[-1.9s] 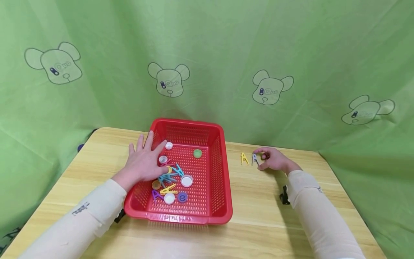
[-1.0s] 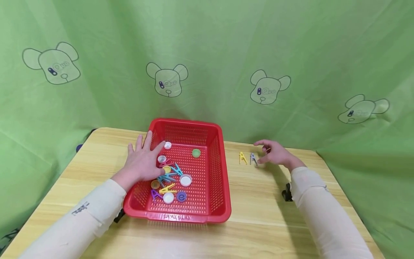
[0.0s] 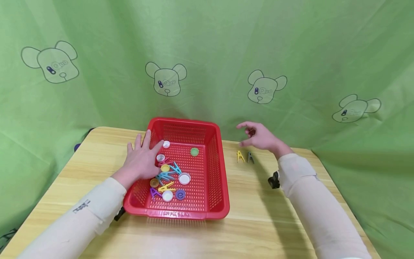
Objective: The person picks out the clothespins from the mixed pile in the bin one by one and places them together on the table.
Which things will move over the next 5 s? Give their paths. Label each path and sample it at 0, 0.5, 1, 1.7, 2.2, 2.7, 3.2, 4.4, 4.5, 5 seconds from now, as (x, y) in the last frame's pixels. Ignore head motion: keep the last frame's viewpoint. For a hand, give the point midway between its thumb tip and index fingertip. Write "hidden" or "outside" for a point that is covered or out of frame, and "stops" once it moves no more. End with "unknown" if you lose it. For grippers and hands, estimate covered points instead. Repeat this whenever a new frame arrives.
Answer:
right hand: (247, 137) (233, 134) (219, 135) (197, 137) (189, 140) (186, 144) (184, 153) (192, 164) (192, 164) (189, 166)

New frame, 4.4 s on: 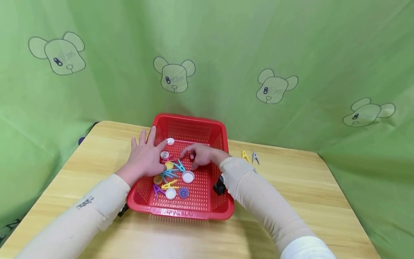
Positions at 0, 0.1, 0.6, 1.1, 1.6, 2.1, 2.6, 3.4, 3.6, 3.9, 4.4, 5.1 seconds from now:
turquoise clothespin: (180, 166) (180, 166) (180, 166) (180, 167) (179, 167) (180, 167) (179, 163) (179, 152) (182, 147) (191, 143) (205, 138) (228, 137)
right hand: (197, 162) (196, 163) (194, 165) (191, 165) (191, 166) (192, 167) (190, 163) (191, 152) (194, 148) (203, 144) (217, 140) (240, 139)

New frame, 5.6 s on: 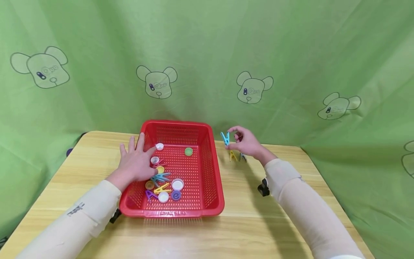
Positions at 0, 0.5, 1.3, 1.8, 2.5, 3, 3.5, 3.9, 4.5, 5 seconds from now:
turquoise clothespin: (226, 139) (238, 142) (252, 149) (255, 152) (254, 155) stops
right hand: (237, 140) (249, 143) (261, 151) (264, 155) (263, 158) (262, 155) (263, 156) (267, 159) (263, 161) (263, 161)

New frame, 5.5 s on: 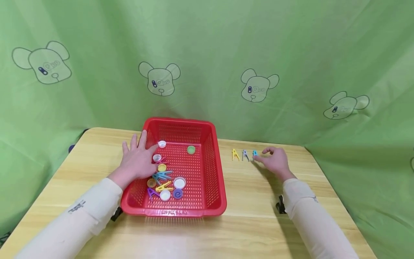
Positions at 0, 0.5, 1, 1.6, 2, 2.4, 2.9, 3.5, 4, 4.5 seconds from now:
right hand: (267, 155) (260, 142) (246, 131) (226, 124) (213, 121) (200, 122) (192, 126) (181, 141) (178, 154) (177, 159)

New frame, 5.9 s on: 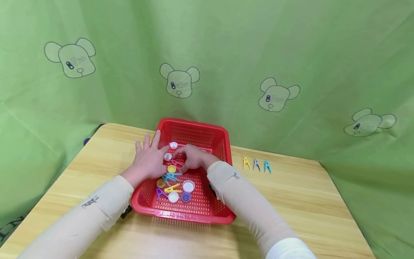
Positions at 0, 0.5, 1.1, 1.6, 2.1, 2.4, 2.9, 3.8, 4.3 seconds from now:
pink-red clothespin: (176, 163) (177, 163) (178, 164) (180, 159) (181, 156) (184, 150) (197, 145) (231, 150) (244, 156)
right hand: (185, 164) (185, 166) (186, 165) (188, 161) (190, 156) (192, 152) (205, 147) (239, 152) (253, 157)

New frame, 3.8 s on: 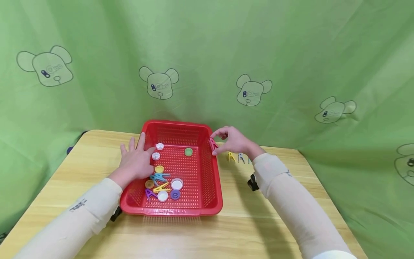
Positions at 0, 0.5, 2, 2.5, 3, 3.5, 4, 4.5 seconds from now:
pink-red clothespin: (213, 145) (226, 150) (233, 169) (232, 169) (232, 170) (232, 170) (232, 170) hidden
right hand: (222, 146) (235, 150) (240, 170) (240, 170) (240, 159) (228, 146) (206, 141) (188, 146)

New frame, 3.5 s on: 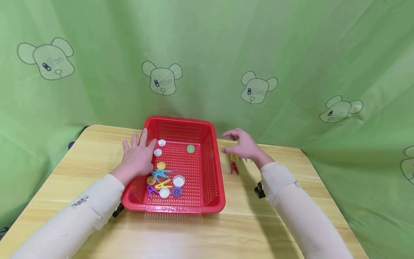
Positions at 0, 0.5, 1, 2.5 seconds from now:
right hand: (232, 144) (209, 139) (191, 144) (172, 161)

